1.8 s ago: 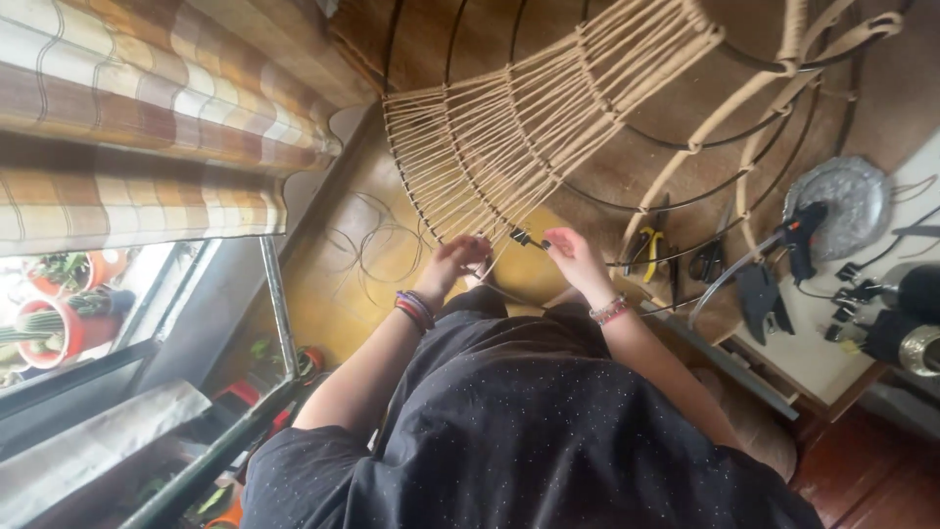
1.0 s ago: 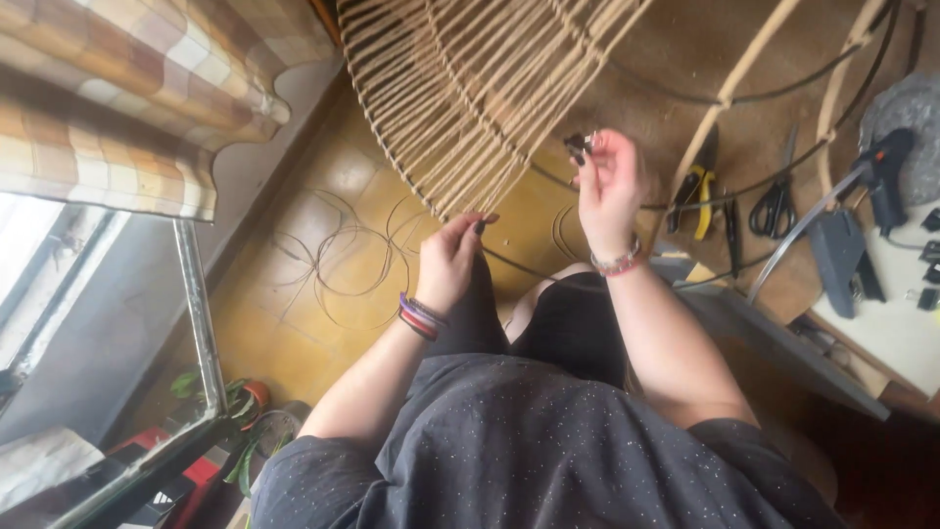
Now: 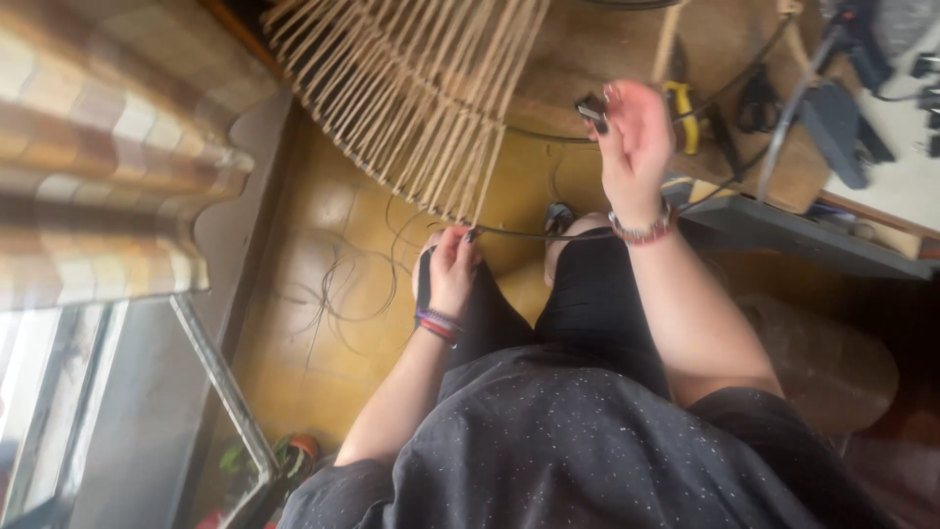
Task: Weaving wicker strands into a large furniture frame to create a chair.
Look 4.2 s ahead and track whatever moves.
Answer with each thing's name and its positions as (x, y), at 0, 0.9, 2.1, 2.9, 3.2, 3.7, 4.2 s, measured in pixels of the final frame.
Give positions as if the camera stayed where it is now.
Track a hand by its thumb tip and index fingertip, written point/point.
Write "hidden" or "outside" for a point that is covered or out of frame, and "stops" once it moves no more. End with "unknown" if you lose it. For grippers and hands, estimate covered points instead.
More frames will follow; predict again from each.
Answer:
black binder clip: (592, 112) (730, 90) stops
long wicker strand: (473, 228) (466, 229) (574, 142) (477, 266) (462, 256) (477, 243) (472, 256)
left hand: (470, 233)/(476, 240) (465, 236)/(472, 236) (461, 243)/(477, 252) (477, 269)/(474, 289) (481, 287)/(458, 291) (474, 277)/(463, 277) (475, 271)/(471, 297)
right hand: (604, 117)/(617, 90) (578, 203)/(568, 191) (645, 250)/(617, 249) (510, 294)/(504, 298) (512, 279)/(489, 261) (525, 282)/(507, 282) (509, 307)/(503, 318)

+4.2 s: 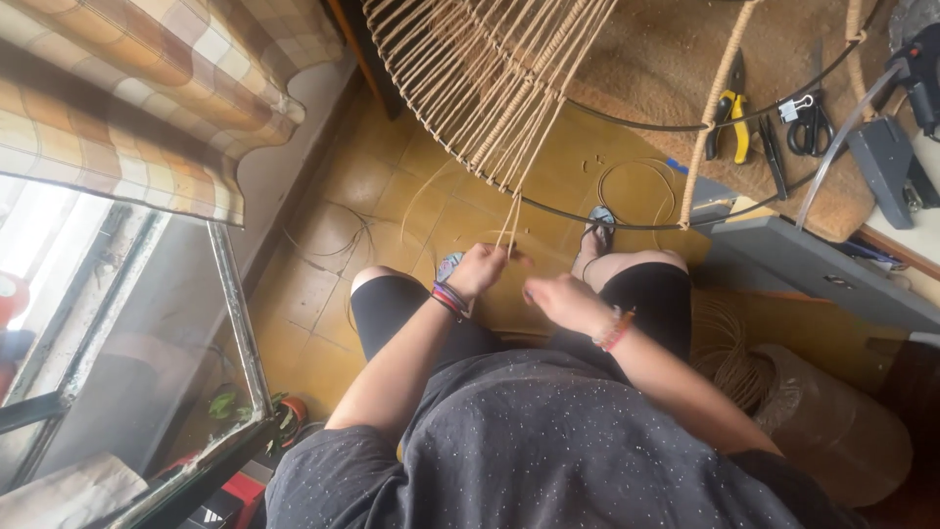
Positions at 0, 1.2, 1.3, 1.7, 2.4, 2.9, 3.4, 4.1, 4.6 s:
long wicker strand: (513, 232) (521, 215) (525, 232) (524, 229) (508, 220) (508, 226) (523, 233) (524, 233) (527, 217)
left hand: (512, 249)/(503, 275) (512, 250)/(511, 252) (512, 248)/(519, 268) (516, 250)/(508, 269) (511, 246)/(513, 246) (515, 245)/(506, 258) (512, 248)/(503, 272) (495, 227)/(501, 248) (542, 153)/(539, 164)
right hand: (538, 293)/(529, 303) (556, 271)/(537, 265) (539, 289)/(535, 291) (524, 294)/(515, 264) (568, 250)/(557, 254) (540, 280)/(531, 285) (533, 291)/(530, 295) (555, 280)/(539, 254) (534, 173)/(532, 180)

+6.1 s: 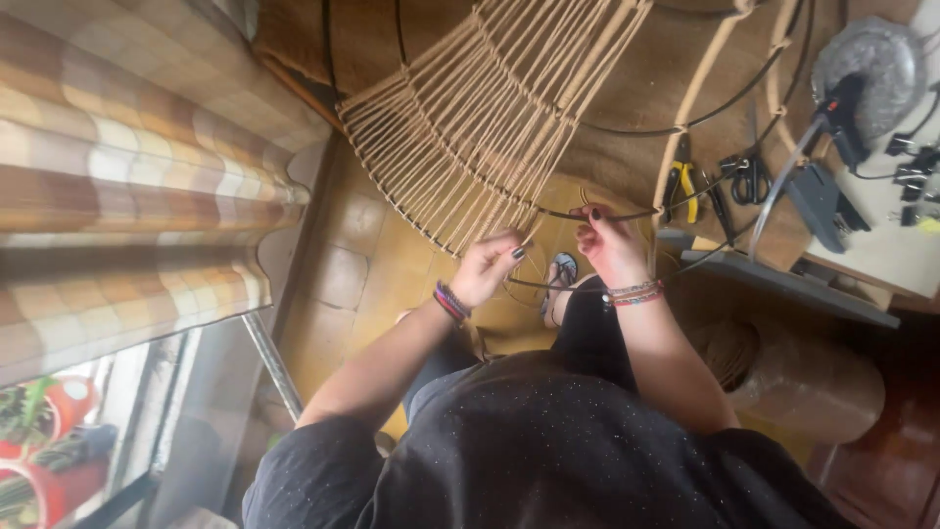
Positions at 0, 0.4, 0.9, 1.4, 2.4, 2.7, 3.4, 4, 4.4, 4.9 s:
long wicker strand: (543, 235) (553, 236) (575, 196) (534, 249) (542, 230) (587, 175) (629, 354) (529, 261) (562, 257) (548, 248)
left hand: (522, 249)/(519, 269) (549, 241)/(547, 250) (495, 298)/(503, 300) (509, 298)/(496, 287) (516, 293)/(505, 302) (510, 284)/(517, 285) (521, 307)/(511, 301) (499, 316)/(489, 297) (507, 309)/(497, 297) (513, 310)/(500, 298)
right hand: (592, 211)/(585, 208) (581, 199)/(582, 204) (620, 214)/(588, 221) (556, 285)/(549, 260) (534, 232)/(526, 248) (596, 232)/(595, 247) (544, 269)/(539, 259) (604, 261)/(565, 246) (598, 257)/(574, 252) (558, 283)/(549, 268)

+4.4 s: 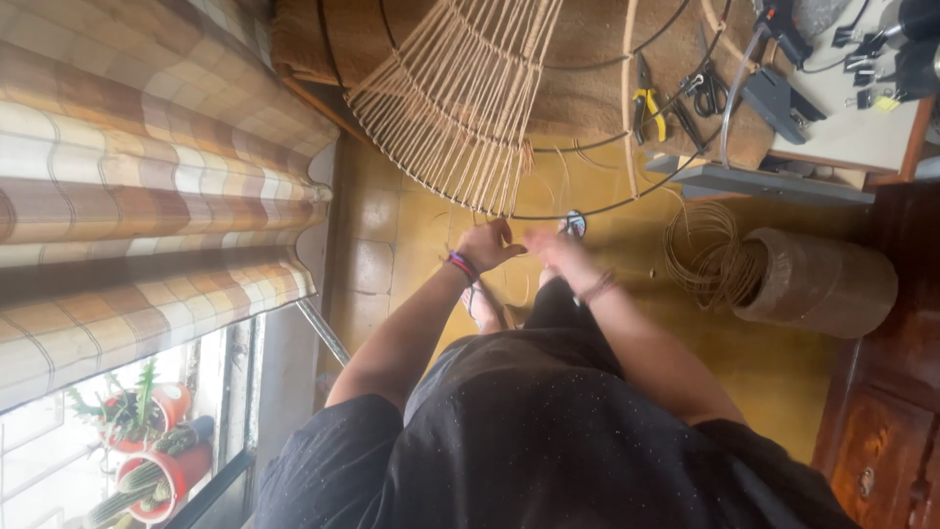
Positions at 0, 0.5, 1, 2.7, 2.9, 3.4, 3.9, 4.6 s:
long wicker strand: (555, 191) (543, 188) (517, 179) (531, 194) (535, 187) (510, 245) (523, 168) (544, 124)
left hand: (518, 245)/(508, 238) (523, 243)/(510, 237) (520, 240)/(509, 234) (512, 256)/(500, 233) (533, 249)/(512, 238) (526, 235)/(516, 240) (519, 233)/(522, 197) (562, 168)/(552, 161)
right hand: (583, 183)/(563, 184) (557, 217)/(548, 206) (527, 145)/(506, 177) (579, 194)/(557, 187) (558, 178)/(546, 173) (537, 255)/(524, 223) (567, 143)/(557, 134) (560, 50)/(562, 47)

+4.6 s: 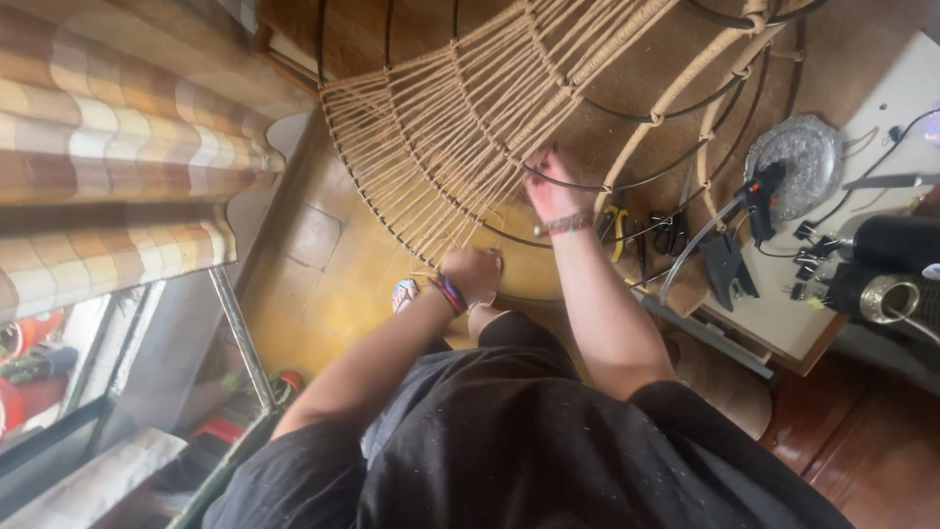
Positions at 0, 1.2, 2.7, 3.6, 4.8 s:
long wicker strand: (499, 220) (511, 260) (535, 242) (480, 292) (519, 254)
left hand: (501, 270)/(495, 256) (478, 282)/(474, 293) (469, 258)/(464, 279) (475, 270)/(477, 293) (465, 283)/(447, 268)
right hand: (539, 158)/(541, 155) (569, 206)/(543, 200) (525, 270)/(513, 265) (479, 329)/(477, 337) (516, 286)/(506, 257)

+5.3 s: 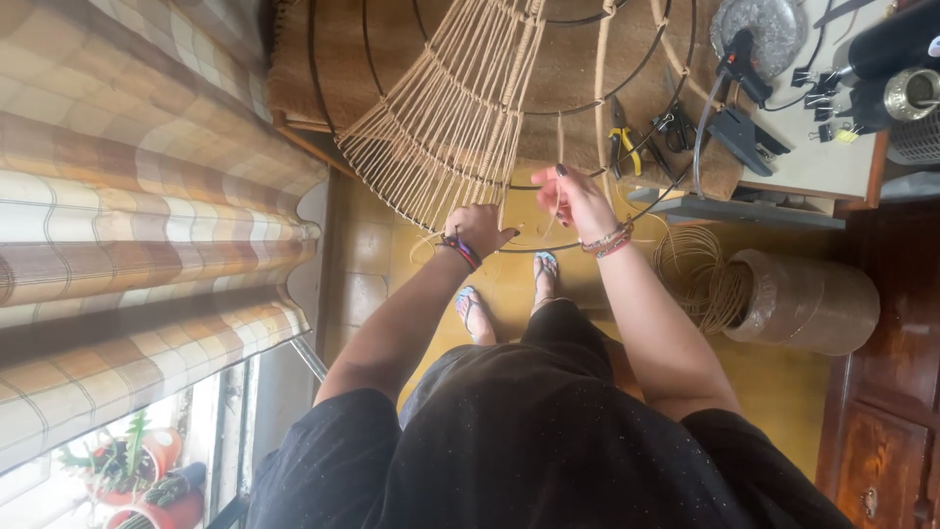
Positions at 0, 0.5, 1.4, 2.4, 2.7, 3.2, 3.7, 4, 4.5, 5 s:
long wicker strand: (560, 176) (552, 171) (558, 155) (518, 195) (519, 162) (532, 150) (550, 3) outside (544, 100) (610, 78)
left hand: (513, 228)/(490, 227) (514, 224)/(496, 233) (510, 224)/(500, 228) (493, 223)/(496, 183) (517, 221)/(513, 176) (566, 157)/(564, 157) (552, 24)/(556, 8) outside (541, 164)/(543, 175) (500, 190)/(507, 200)
right hand: (550, 181)/(535, 183) (555, 209)/(539, 221) (554, 212)/(540, 210) (528, 162)/(542, 157) (561, 139)/(547, 135) (530, 101)/(529, 106) outside (561, 3)/(545, 3) (594, 8)/(575, 31) (616, 99)/(600, 112)

